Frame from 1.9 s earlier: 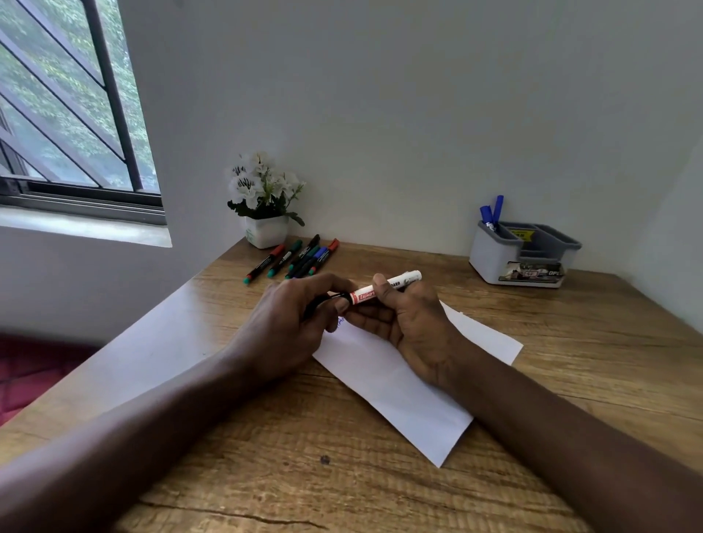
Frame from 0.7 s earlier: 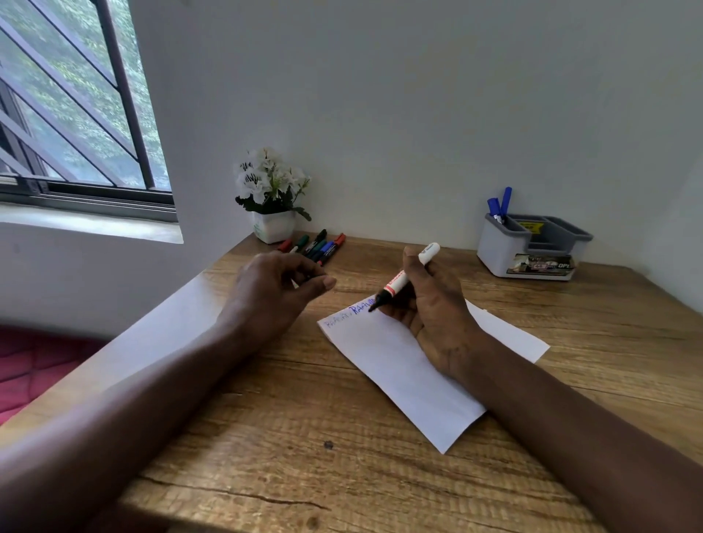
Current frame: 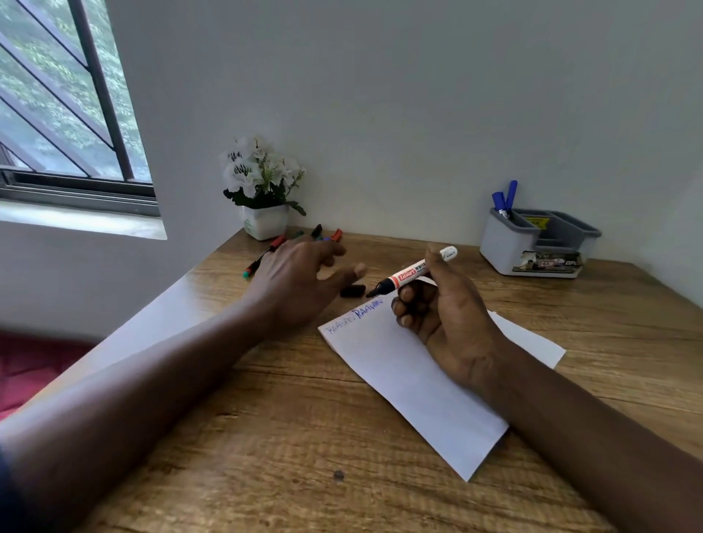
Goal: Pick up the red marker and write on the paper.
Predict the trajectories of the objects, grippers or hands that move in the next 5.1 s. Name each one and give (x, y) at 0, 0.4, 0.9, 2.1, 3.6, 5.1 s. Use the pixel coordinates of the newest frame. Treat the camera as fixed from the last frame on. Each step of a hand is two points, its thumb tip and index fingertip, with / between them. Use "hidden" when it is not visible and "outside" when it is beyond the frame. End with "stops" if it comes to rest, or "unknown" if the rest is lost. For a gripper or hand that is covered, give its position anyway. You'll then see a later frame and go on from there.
white-barrel black marker: (413, 271) (451, 260) (430, 284) (423, 293) (424, 292) (436, 281)
left hand: (367, 264)/(346, 249) (360, 310)/(319, 254) (364, 318)/(331, 271) (363, 314)/(334, 269) (363, 314)/(340, 271) (364, 314)/(341, 276)
right hand: (427, 246)/(402, 276) (421, 245)/(408, 257) (393, 275)/(379, 285) (376, 315)/(394, 317) (383, 311)/(392, 314) (393, 294)/(404, 303)

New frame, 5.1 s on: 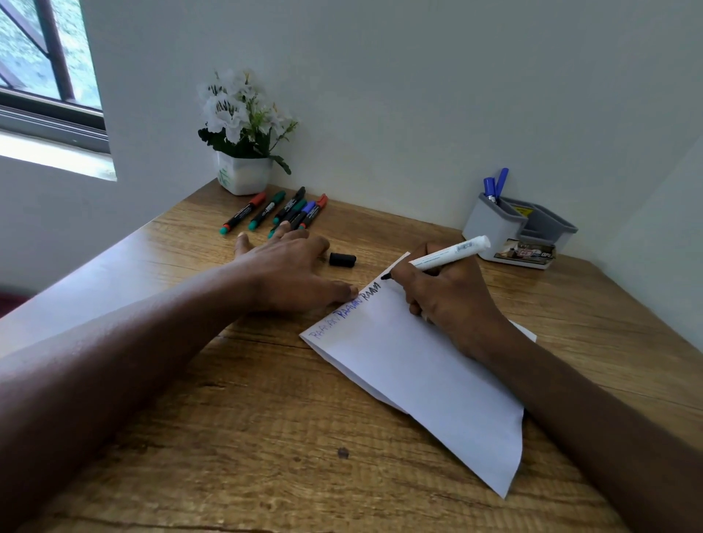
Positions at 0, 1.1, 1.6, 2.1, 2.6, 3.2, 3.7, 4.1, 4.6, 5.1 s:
white-barrel black marker: (437, 258) (449, 255) (444, 253) (438, 255) (445, 240) (445, 242) (449, 231) (480, 234) (526, 175) (504, 193)
black marker cap: (343, 260) (343, 260) (350, 237) (365, 254) (383, 240) (384, 240) (432, 185) (507, 186) (552, 129) (507, 180)
left hand: (357, 286)/(330, 244) (351, 259)/(358, 217) (350, 239)/(366, 219) (365, 254)/(379, 232) (378, 238)/(371, 249) (384, 235)/(370, 246) (371, 273)/(370, 244) (371, 281)/(375, 255) stops
right hand: (390, 267)/(402, 278) (404, 256)/(401, 257) (412, 240)/(400, 248) (402, 243)/(393, 250) (431, 222)/(403, 239) (420, 228)/(399, 241) (475, 192)/(433, 195) (480, 220)/(526, 168) (534, 164)/(559, 113) (498, 194)/(508, 166)

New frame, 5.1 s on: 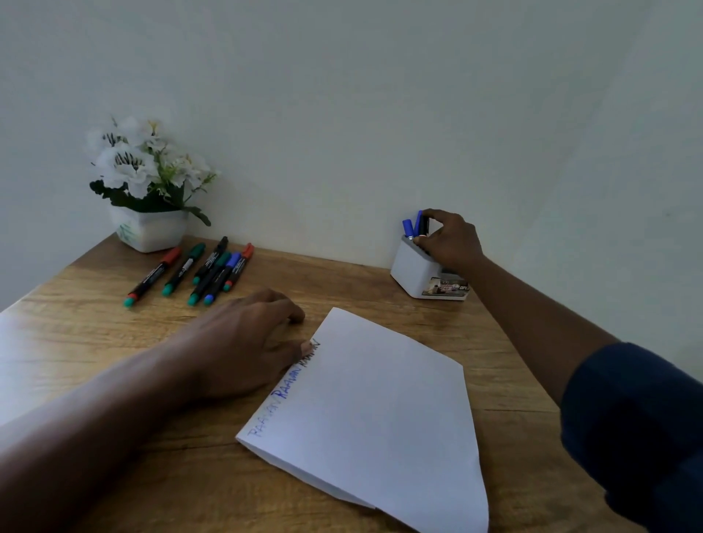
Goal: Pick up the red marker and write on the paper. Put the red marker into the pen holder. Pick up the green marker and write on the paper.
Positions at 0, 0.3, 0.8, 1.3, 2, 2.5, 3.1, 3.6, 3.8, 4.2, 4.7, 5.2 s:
red marker with black barrel: (236, 271) (236, 271) (236, 271) (236, 268) (241, 268) (375, 227) (423, 309) (390, 309) (394, 309) (404, 309) (414, 297) (415, 297)
red marker cap: (247, 252) (247, 252) (247, 252) hidden hidden (347, 266) (309, 312) (322, 317) (324, 318) (326, 319) (296, 308) (290, 316)
left hand: (313, 343)/(315, 309) (315, 342)/(315, 309) (317, 343)/(314, 307) (315, 340)/(312, 306) (314, 343)/(310, 307) (311, 344)/(310, 308) (324, 321)/(332, 297) (317, 317)/(332, 307) (319, 317)/(334, 312) (320, 321)/(345, 307) (301, 305)/(284, 305) (313, 318)/(282, 286)
right hand: (418, 237)/(423, 211) (425, 215)/(420, 195) (268, 254)/(245, 235) (261, 254)/(258, 249) (278, 260)/(268, 259) (352, 261)/(357, 257) (336, 301)/(331, 305) (341, 292)/(334, 296) (341, 291)/(337, 302) (349, 284)/(344, 295) (377, 265)/(362, 284) (377, 264)/(345, 282)

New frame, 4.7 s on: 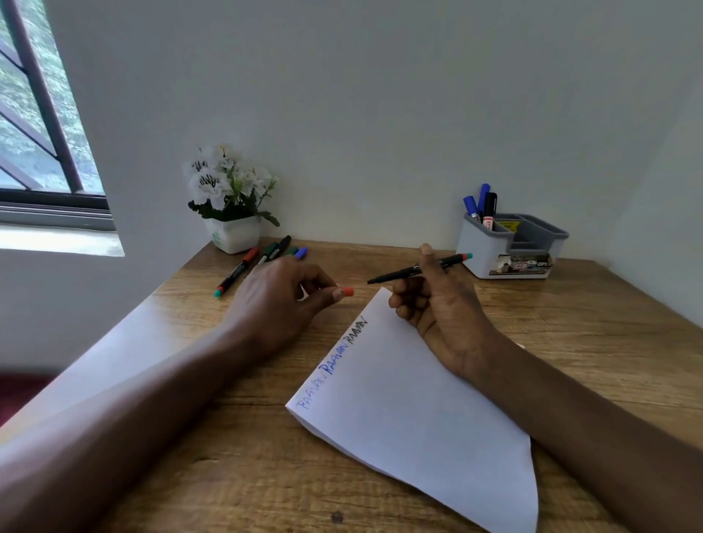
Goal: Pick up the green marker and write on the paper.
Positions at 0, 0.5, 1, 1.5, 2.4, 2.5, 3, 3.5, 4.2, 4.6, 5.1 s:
red marker with black barrel: (420, 269) (416, 266) (425, 274) (417, 292) (414, 294) (418, 291) (420, 290) (417, 289) (420, 288) (421, 288) (439, 280)
red marker cap: (345, 291) (341, 299) (337, 307) stops
folded white paper: (420, 404) (420, 404) (416, 422) (408, 428) stops
left hand: (347, 288)/(336, 290) (359, 300)/(335, 273) (363, 327)/(352, 293) (352, 328)/(347, 286) (353, 328)/(348, 287) stops
right hand: (420, 245)/(409, 265) (419, 244)/(387, 264) (384, 274)/(369, 283) (376, 316)/(382, 320) (374, 319)/(385, 325) (373, 315)/(388, 323) (377, 309)/(390, 320) (374, 310)/(387, 321) (378, 309)/(392, 319) (379, 307)/(396, 317) (392, 293)/(393, 302)

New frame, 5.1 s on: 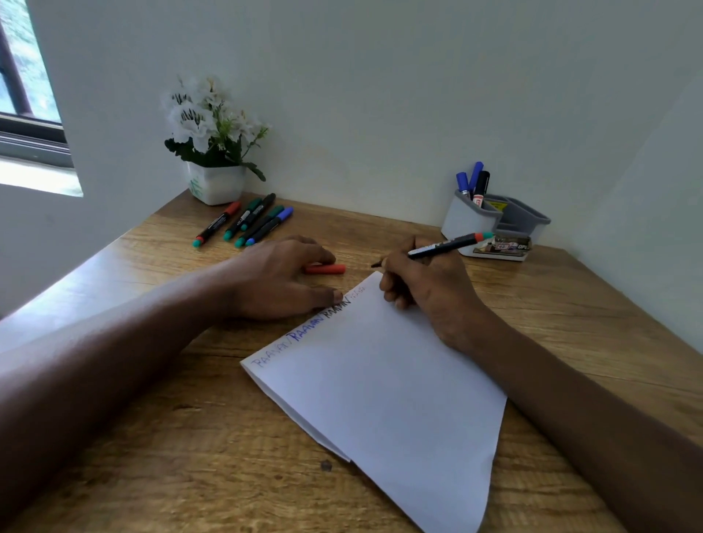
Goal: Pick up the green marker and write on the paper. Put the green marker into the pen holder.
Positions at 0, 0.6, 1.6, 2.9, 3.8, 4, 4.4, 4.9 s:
red marker with black barrel: (433, 249) (431, 255) (412, 235) (484, 202) stops
red marker cap: (326, 268) (336, 257) (358, 251) (485, 158) (487, 176) stops
left hand: (346, 289)/(339, 256) (336, 260)/(340, 254) (351, 261)/(352, 254) (344, 290)/(344, 256) stops
right hand: (384, 259)/(385, 268) (399, 245)/(381, 244) (398, 226)/(374, 238) (475, 198)/(486, 181) (484, 202)/(492, 209) (504, 186)/(499, 186) (367, 211)/(358, 197) (282, 218)/(260, 201)

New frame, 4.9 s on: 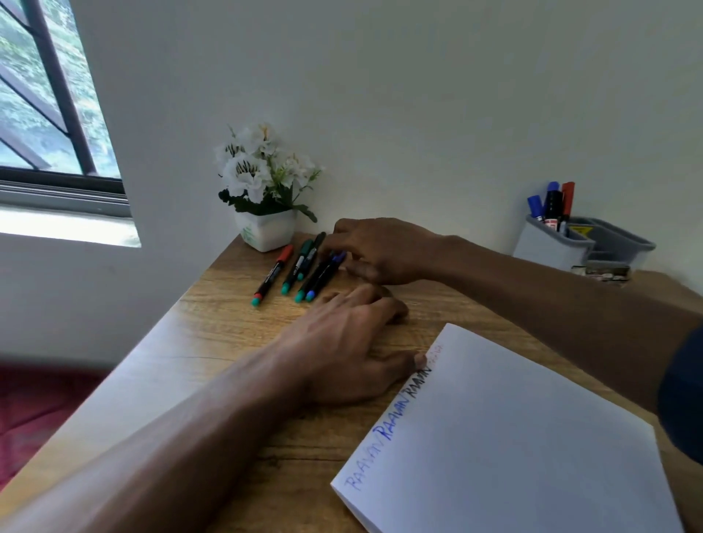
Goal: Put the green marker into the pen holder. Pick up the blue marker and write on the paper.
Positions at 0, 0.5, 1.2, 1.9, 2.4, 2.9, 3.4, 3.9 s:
blue marker with black barrel: (324, 278) (329, 279) (471, 202) (541, 323) (560, 321) (559, 308) (607, 330) (611, 345)
blue marker cap: (338, 258) (363, 256) (413, 250) (439, 313) (447, 316) (379, 317) (382, 322) (385, 327)
left hand: (425, 355)/(412, 303) (428, 355)/(414, 303) (423, 344)/(411, 280) (437, 318)/(452, 302) (450, 318)/(458, 295) (407, 314)/(387, 305) (414, 309)/(372, 291) (428, 358)/(367, 295)
right hand: (338, 263)/(314, 246) (346, 264)/(332, 256) (433, 231)/(433, 227) (467, 284)/(450, 290) (487, 271)/(457, 282) (507, 266)/(477, 283) (487, 283)/(462, 286) (477, 278)/(448, 294)

